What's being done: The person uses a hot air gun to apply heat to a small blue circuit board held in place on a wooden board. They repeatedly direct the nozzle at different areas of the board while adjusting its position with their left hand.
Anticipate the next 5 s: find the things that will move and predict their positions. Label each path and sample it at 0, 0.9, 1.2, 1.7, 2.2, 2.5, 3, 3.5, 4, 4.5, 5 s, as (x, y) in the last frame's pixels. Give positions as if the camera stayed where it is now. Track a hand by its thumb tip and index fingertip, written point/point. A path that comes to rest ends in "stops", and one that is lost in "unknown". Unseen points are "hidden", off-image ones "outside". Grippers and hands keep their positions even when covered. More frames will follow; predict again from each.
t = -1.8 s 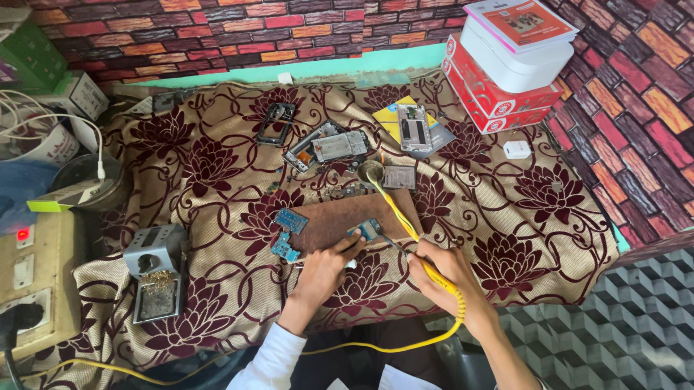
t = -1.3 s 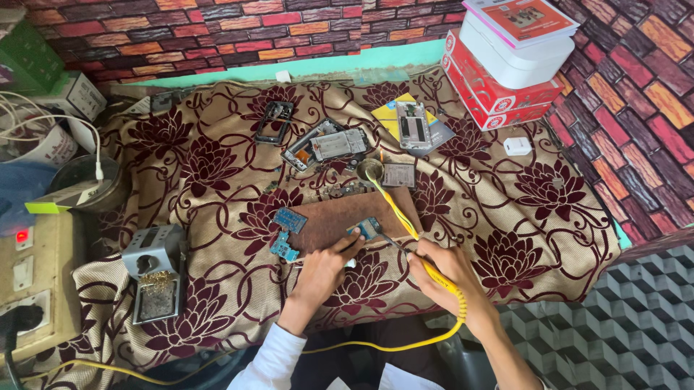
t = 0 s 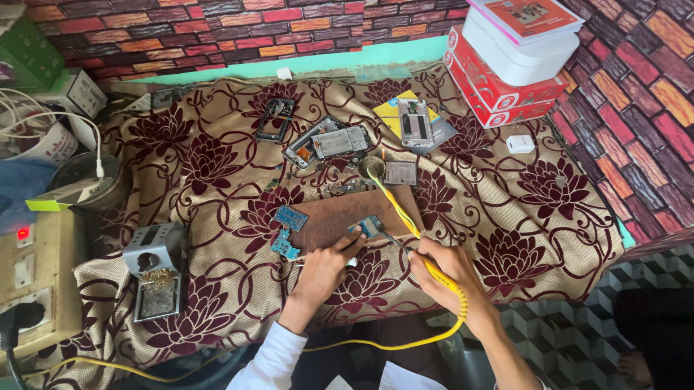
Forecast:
yellow soldering iron: (429, 266) (425, 269) (427, 269) (437, 258) (441, 255) (438, 257) (433, 250) (429, 238) (427, 247) (426, 245) (435, 243)
right hand: (412, 257)/(420, 262) (408, 262)/(417, 263) (408, 261)/(419, 266) (433, 252)/(433, 259) (435, 250)/(436, 259) (431, 253)/(437, 262) (422, 250)/(430, 255) (422, 231)/(429, 245) (415, 251)/(423, 251) (417, 240)/(427, 247) (431, 237)/(436, 250)

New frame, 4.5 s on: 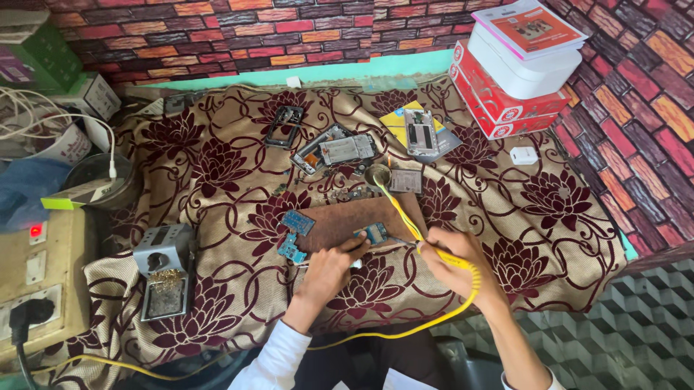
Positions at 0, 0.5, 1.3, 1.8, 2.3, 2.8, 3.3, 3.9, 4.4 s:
yellow soldering iron: (432, 251) (441, 250) (438, 246) (431, 248) (430, 249) (427, 283) (420, 298) (417, 295) (424, 302)
right hand: (423, 246)/(433, 253) (436, 244)/(441, 257) (435, 237)/(438, 252) (420, 247)/(432, 252) (421, 241)/(429, 247) (415, 279)/(426, 284) (409, 287)/(413, 294) (408, 284)/(414, 295) (417, 295)/(419, 294)

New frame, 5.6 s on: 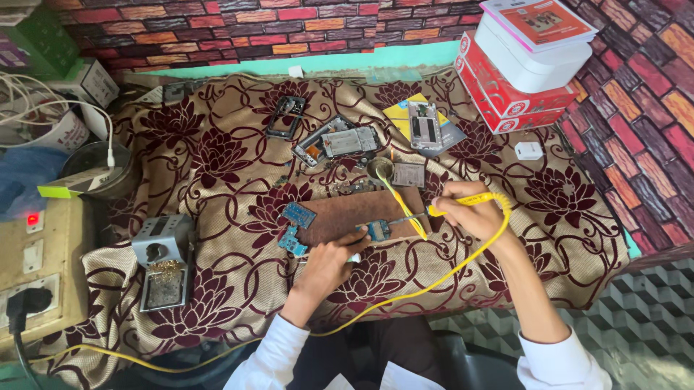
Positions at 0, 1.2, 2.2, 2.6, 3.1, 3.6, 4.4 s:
yellow soldering iron: (442, 208) (438, 216) (432, 219) (438, 209) (445, 212) (441, 215) (437, 211)
right hand: (437, 205)/(444, 214) (433, 211)/(447, 219) (423, 220)/(438, 222) (435, 202)/(443, 216) (441, 205)/(447, 216) (437, 209)/(446, 220) (428, 208)/(442, 218)

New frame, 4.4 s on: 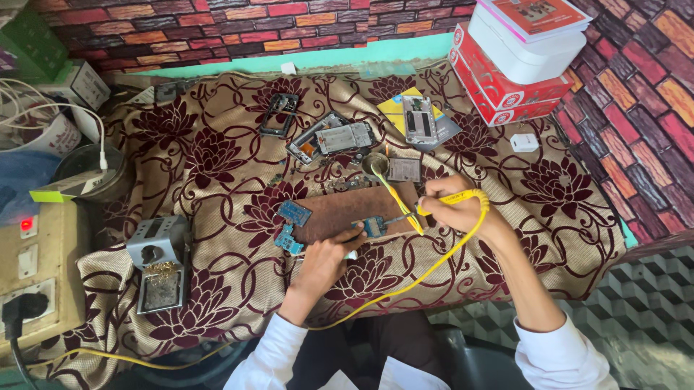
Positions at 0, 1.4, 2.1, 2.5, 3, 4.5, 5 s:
yellow soldering iron: (430, 207) (421, 209) (423, 206) (436, 210) (427, 215) (437, 202) (399, 176)
right hand: (421, 204)/(435, 214) (413, 211)/(427, 216) (413, 205)/(425, 213) (428, 207)/(443, 216) (416, 217)/(430, 222) (427, 204)/(444, 209) (392, 172)/(410, 174)

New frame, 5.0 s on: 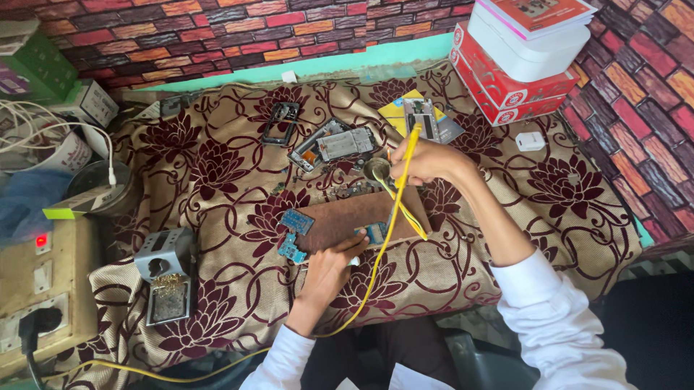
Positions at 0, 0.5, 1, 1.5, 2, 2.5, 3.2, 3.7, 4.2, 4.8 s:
yellow soldering iron: (401, 181) (400, 186) (404, 187) (407, 193) (409, 182) (408, 189) (407, 188) (409, 195) (407, 197) (412, 185)
left hand: (342, 262)/(367, 240) (344, 262)/(364, 235) (351, 261)/(358, 231) (352, 259)/(359, 232) (354, 258)/(359, 234) (355, 258)/(360, 235) (354, 256)/(360, 234) (365, 250)/(360, 236) stops
right hand: (394, 177)/(412, 179) (391, 189)/(407, 190) (395, 191)/(416, 189) (397, 198)/(412, 198) (401, 179)/(416, 186) (397, 198)/(411, 197) (398, 193)/(412, 195) (398, 201)/(417, 201) (399, 205)/(414, 204) (404, 186)/(417, 192)

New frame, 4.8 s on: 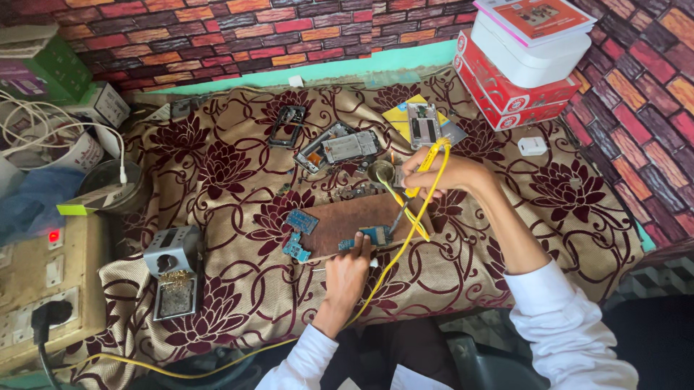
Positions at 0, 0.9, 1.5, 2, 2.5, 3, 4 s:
right hand: (407, 187)/(420, 193) (401, 191)/(417, 192) (405, 202)/(421, 200) (400, 207)/(418, 204) (406, 208)/(420, 205) (412, 192)/(426, 198) (411, 199)/(427, 198)

